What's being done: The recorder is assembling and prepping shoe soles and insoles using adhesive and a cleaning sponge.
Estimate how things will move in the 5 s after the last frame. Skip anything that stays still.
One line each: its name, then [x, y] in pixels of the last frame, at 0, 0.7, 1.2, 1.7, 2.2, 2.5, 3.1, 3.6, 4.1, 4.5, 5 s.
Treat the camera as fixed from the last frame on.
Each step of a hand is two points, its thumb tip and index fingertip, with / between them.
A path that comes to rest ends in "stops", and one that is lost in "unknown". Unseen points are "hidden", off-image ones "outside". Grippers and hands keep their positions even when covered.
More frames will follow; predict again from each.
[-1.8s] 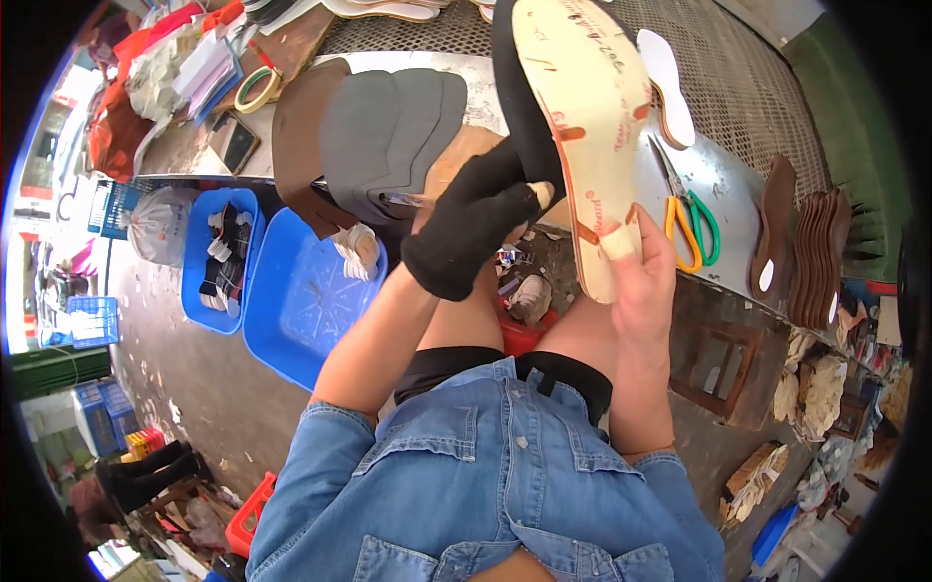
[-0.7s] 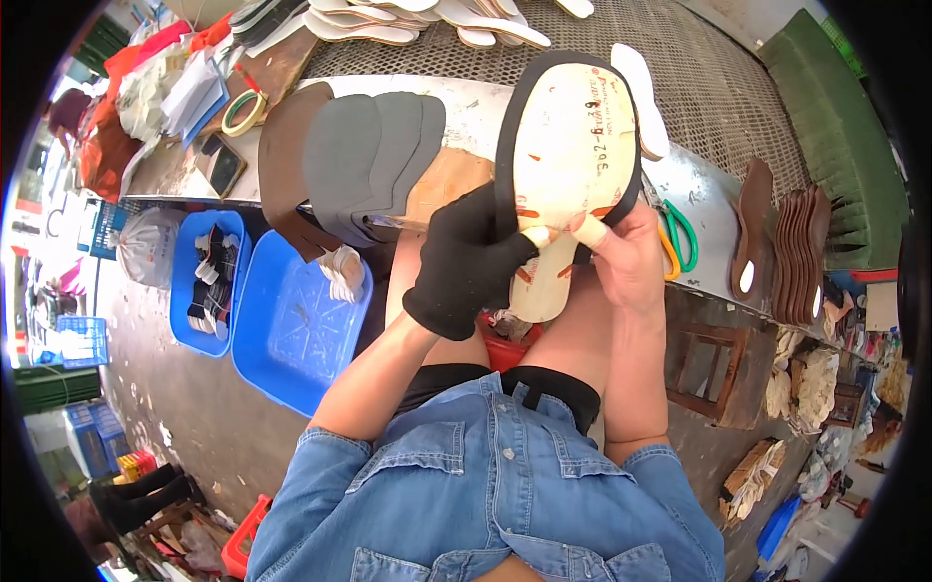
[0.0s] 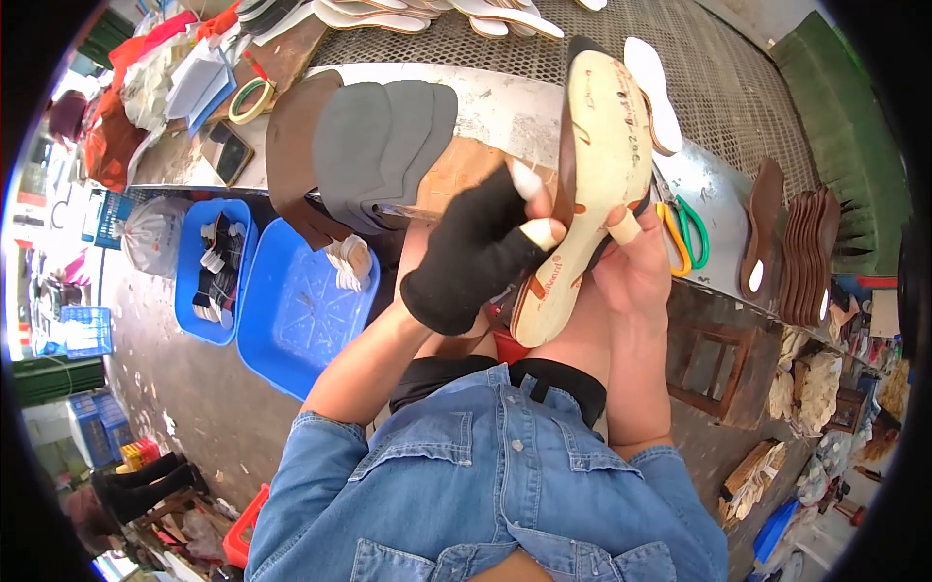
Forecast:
cream insole with brown leather cover: [588, 196] [579, 192] [577, 198] [555, 266] [555, 195] [552, 207] [558, 228] [567, 273] [577, 291] [618, 142] [521, 139]
left hand: [560, 238]/[551, 229] [539, 183]/[530, 150] [552, 214]/[564, 207] [507, 258]/[524, 194] [536, 229]/[519, 220] [538, 225]/[542, 197] [535, 237]/[535, 172] [544, 285]/[557, 197] [518, 311]/[564, 229] [554, 183]/[549, 173] [509, 145]/[514, 120]
right hand: [616, 215]/[602, 176] [579, 234]/[574, 198] [588, 231]/[579, 193] [590, 271]/[576, 234] [581, 204]/[597, 217] [609, 201]/[595, 227] [569, 253]/[568, 217] [668, 212]/[685, 175] [691, 215]/[697, 188] [700, 202]/[711, 188] [668, 227]/[669, 210]

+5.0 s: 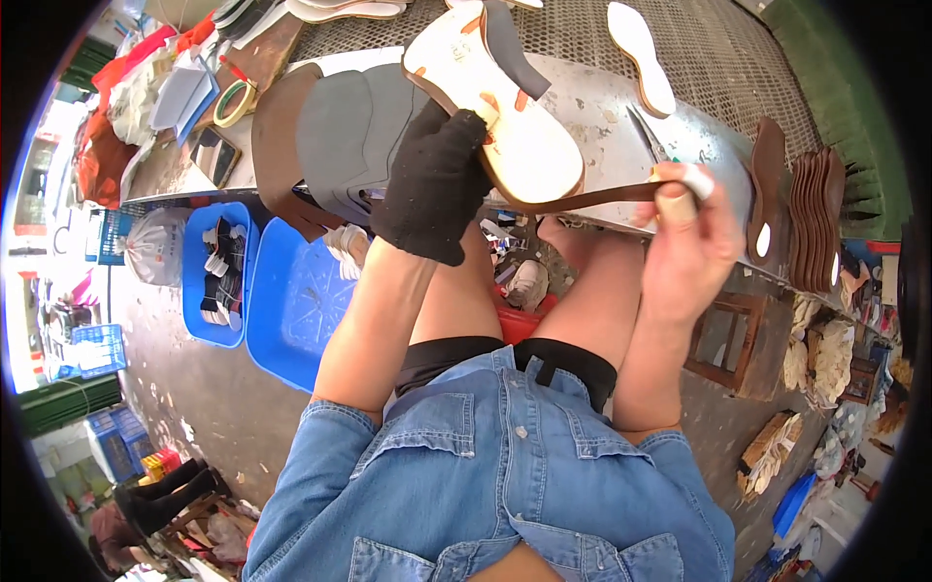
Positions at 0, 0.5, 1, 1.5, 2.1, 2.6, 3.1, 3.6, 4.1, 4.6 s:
cream insole with brown leather cover: [492, 105] [526, 144] [529, 175] [548, 182] [552, 214] [556, 215] [564, 220] [548, 226] [555, 196] [543, 186]
left hand: [481, 114]/[488, 89] [519, 165]/[524, 121] [506, 189]/[527, 157] [554, 190]/[559, 158] [542, 180]/[555, 183] [545, 177]/[562, 176] [563, 183]/[571, 173] [550, 176]/[555, 170] [535, 202]/[531, 176] [501, 177]/[496, 202]
right hand: [659, 184]/[658, 166] [596, 191]/[601, 169] [598, 206]/[623, 151] [585, 179]/[595, 161] [588, 154]/[588, 159] [604, 157]/[614, 161] [599, 156]/[588, 160] [575, 194]/[589, 193] [555, 207]/[549, 183] [545, 211]/[547, 181]

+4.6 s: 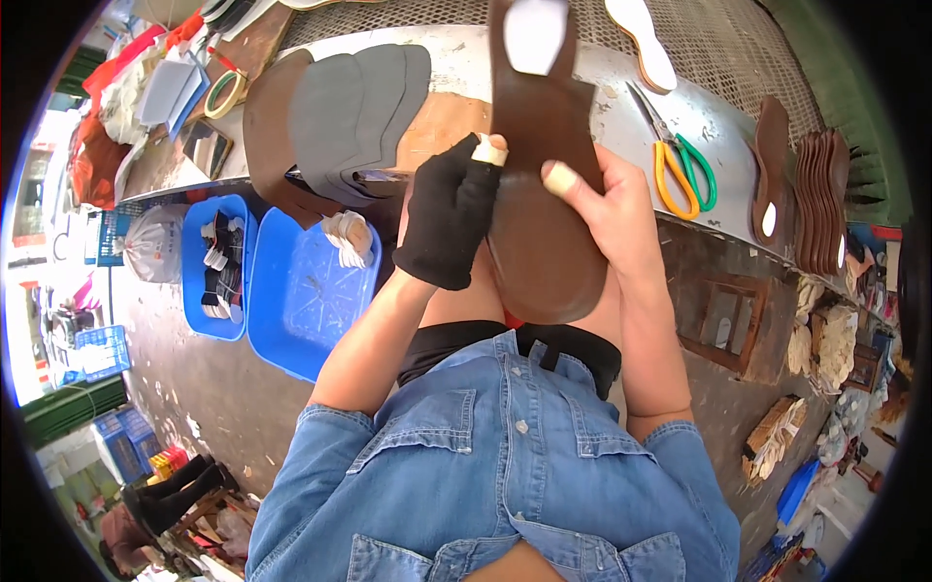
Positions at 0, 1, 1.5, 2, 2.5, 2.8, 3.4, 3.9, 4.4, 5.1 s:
cream insole with brown leather cover: [543, 157] [524, 211] [500, 263] [491, 247] [486, 253] [453, 268] [533, 114] [519, 119] [517, 99] [555, 136]
left hand: [498, 147]/[494, 175] [528, 173]/[525, 164] [541, 231]/[534, 207] [532, 216]/[526, 193] [528, 222]/[520, 196] [494, 172]/[517, 173] [525, 125]/[512, 134] [511, 126]/[504, 88] [506, 97]/[499, 62] [529, 91]/[543, 80]
right hand: [546, 182]/[547, 152] [543, 212]/[547, 192] [567, 138]/[569, 153] [580, 140]/[570, 141] [608, 128]/[590, 109] [575, 195]/[558, 161] [562, 192]/[539, 172] [572, 157]/[556, 145] [563, 141]/[573, 125] [568, 162]/[552, 154]

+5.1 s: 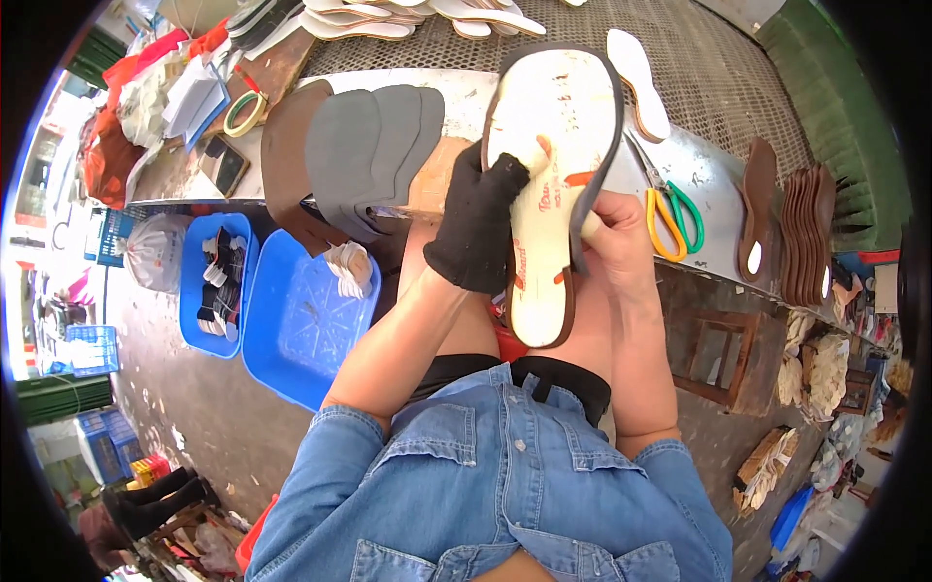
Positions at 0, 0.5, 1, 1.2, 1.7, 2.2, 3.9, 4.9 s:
cream insole with brown leather cover: [553, 189] [552, 193] [551, 174] [544, 196] [545, 218] [544, 225] [548, 208] [547, 197]
left hand: [533, 150]/[545, 137] [539, 151]/[548, 139] [560, 222]/[540, 170] [553, 236]/[553, 179] [556, 244]/[564, 200] [557, 247]/[526, 196] [529, 207]/[512, 207] [535, 186]/[530, 165]
right hand: [564, 213]/[550, 205] [560, 203]/[557, 197] [636, 182]/[656, 175] [642, 183]/[659, 167] [640, 200]/[650, 184] [625, 222]/[637, 206] [554, 212]/[550, 189] [585, 167]/[568, 193]

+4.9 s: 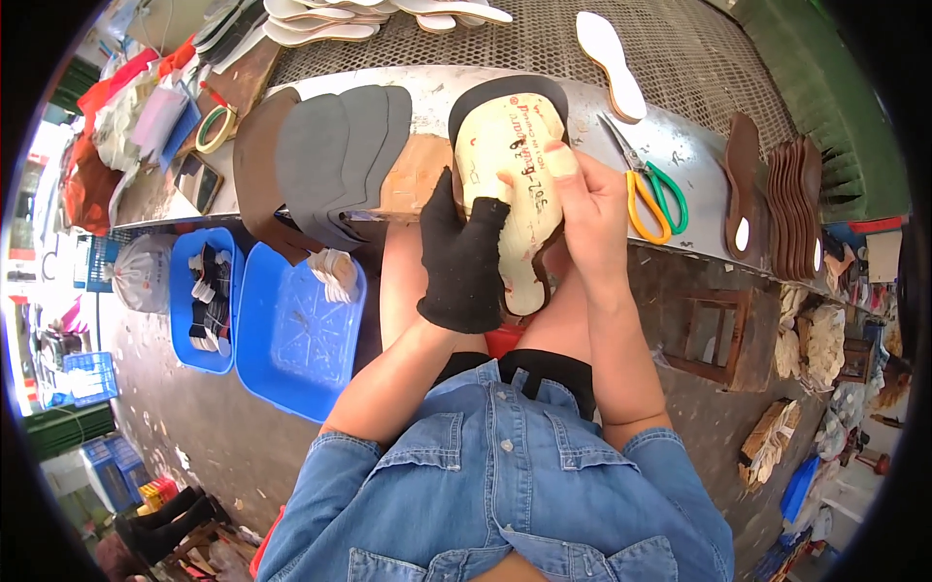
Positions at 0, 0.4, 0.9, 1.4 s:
cream insole with brown leather cover: [517, 189] [508, 191] [490, 188] [519, 183]
left hand: [502, 178]/[498, 158] [465, 149]/[483, 134] [443, 119]/[468, 112] [461, 134]/[480, 127]
right hand: [555, 155]/[540, 183] [542, 186]/[538, 186] [518, 248]/[532, 247] [546, 262]/[536, 205]

